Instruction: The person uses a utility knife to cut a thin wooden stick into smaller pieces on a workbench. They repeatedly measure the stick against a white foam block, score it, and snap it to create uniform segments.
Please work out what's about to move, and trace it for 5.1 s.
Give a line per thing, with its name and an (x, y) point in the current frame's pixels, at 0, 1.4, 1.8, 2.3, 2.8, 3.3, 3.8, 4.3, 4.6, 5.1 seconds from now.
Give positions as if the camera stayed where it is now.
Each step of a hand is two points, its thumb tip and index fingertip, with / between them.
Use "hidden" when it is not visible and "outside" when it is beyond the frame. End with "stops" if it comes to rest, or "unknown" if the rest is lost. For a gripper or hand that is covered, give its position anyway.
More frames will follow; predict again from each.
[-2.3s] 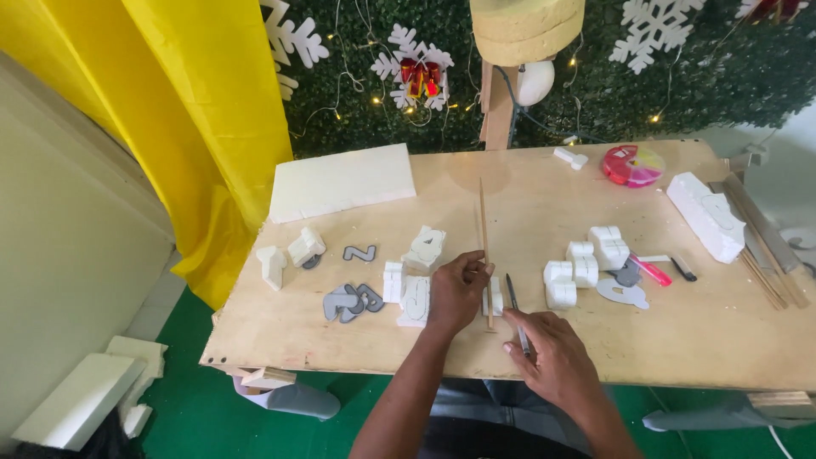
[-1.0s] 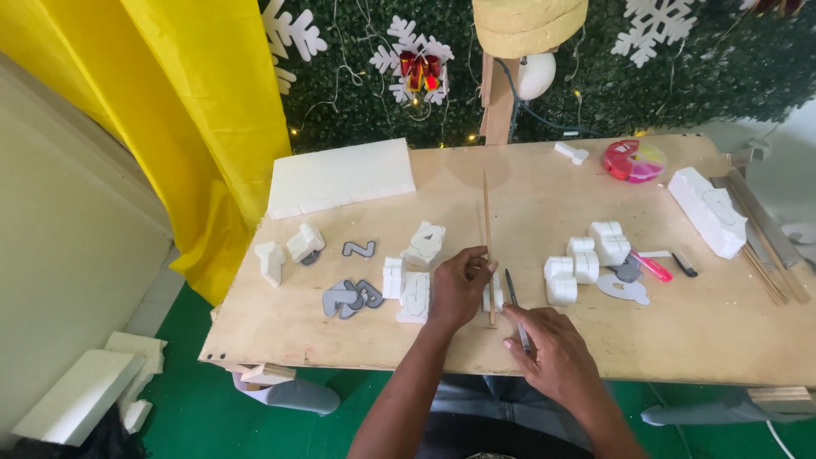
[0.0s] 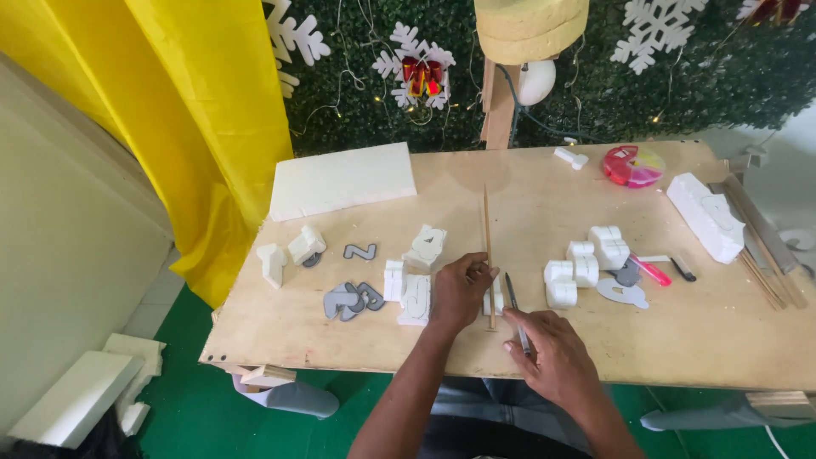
dark gray pen-like tool: (518, 315) (524, 327) (518, 322) (518, 322) (526, 338) (522, 340) (519, 298) (511, 299) (511, 300) (522, 300)
right hand: (509, 345)/(506, 313) (519, 348)/(510, 324) (509, 349)/(505, 320) (510, 347)/(506, 319) (525, 355)/(516, 335) (520, 359)/(510, 338) (504, 325)/(508, 294) (501, 318)/(500, 295) (502, 318)/(500, 295) (509, 321)/(509, 296)

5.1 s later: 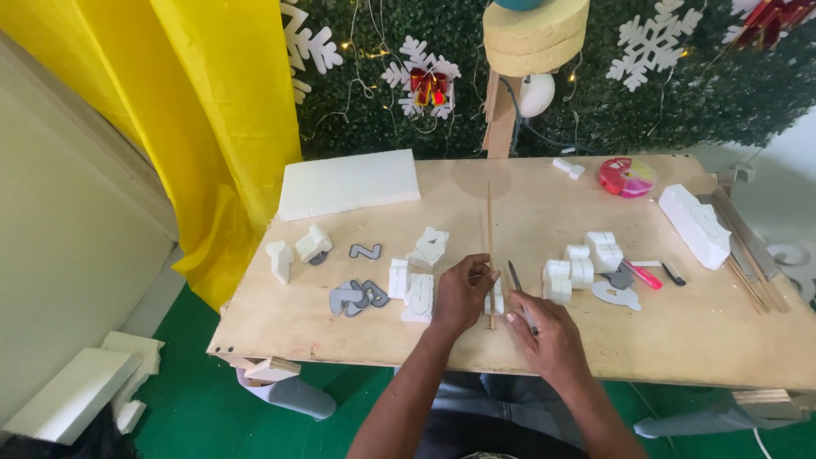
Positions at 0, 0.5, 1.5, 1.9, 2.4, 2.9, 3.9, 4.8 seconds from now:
dark gray pen-like tool: (523, 298) (522, 330) (529, 350) (525, 325) (527, 301) (524, 333) (518, 302) (506, 292)
small white foam letter: (493, 296) (493, 296) (493, 296) (493, 296) (493, 296) (493, 296) (498, 301) (502, 322)
right hand: (511, 317)/(511, 295) (517, 341)/(509, 328) (526, 355)/(519, 339) (520, 330)/(514, 318) (523, 308)/(519, 293) (520, 344)/(516, 327) (496, 328)/(508, 299) (525, 328)/(498, 301)

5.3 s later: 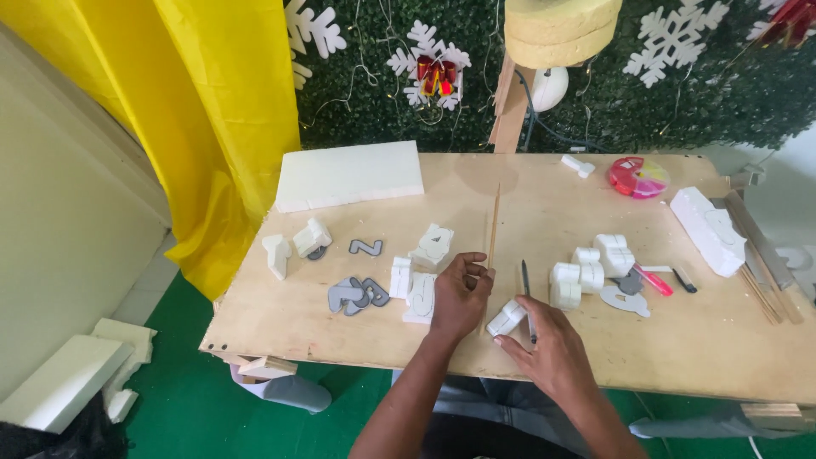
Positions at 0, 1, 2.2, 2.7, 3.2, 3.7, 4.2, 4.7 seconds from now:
left hand: (490, 271)/(485, 260) (499, 278)/(493, 264) (501, 280)/(498, 266) (504, 282)/(498, 267) (499, 277)/(495, 265) (497, 278)/(494, 264) (501, 278)/(495, 263) (505, 282)/(497, 265)
right hand: (499, 343)/(517, 298) (503, 340)/(521, 291) (508, 340)/(520, 293) (516, 335)/(523, 289) (513, 334)/(523, 291) (523, 328)/(527, 299) (514, 330)/(523, 294) (514, 332)/(519, 297)

